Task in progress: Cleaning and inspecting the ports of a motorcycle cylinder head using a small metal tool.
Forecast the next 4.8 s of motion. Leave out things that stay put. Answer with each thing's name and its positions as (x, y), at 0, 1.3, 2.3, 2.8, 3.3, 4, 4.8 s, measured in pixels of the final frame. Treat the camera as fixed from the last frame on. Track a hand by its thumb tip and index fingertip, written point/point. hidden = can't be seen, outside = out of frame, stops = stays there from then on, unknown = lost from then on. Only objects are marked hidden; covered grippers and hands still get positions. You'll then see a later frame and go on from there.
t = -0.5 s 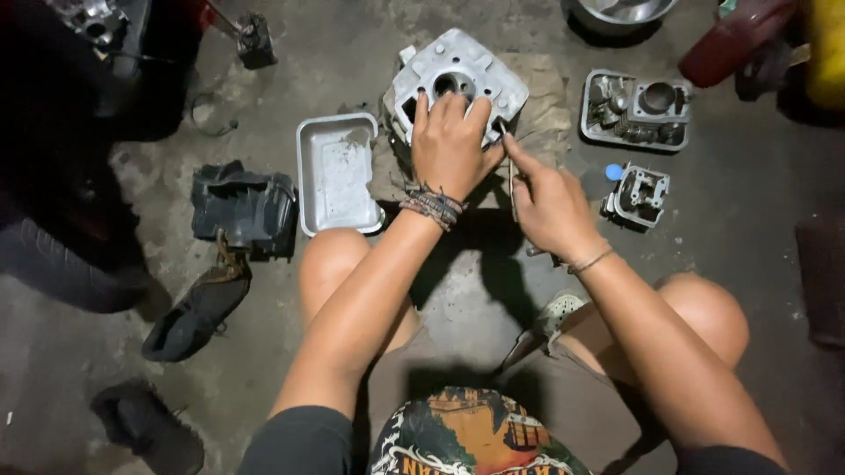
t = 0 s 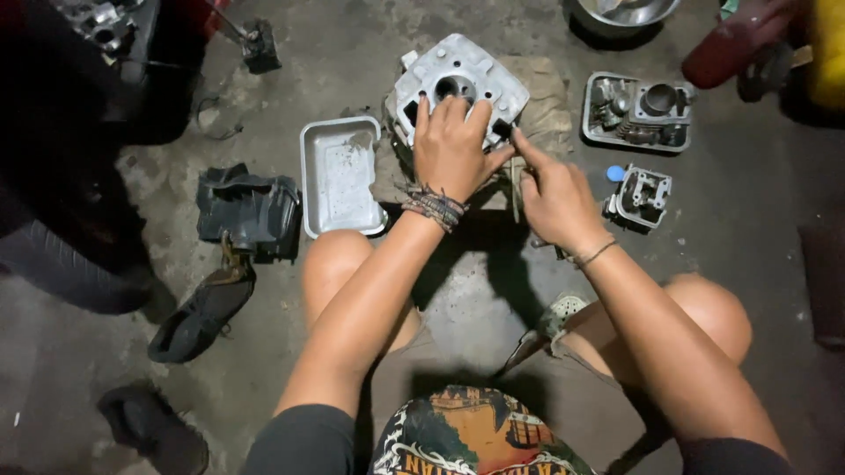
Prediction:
left hand: (510, 139)/(479, 127) (499, 146)/(481, 120) (502, 138)/(481, 120) (502, 133)/(479, 121) (497, 141)/(479, 123) (505, 146)/(481, 118) (501, 141)/(487, 110)

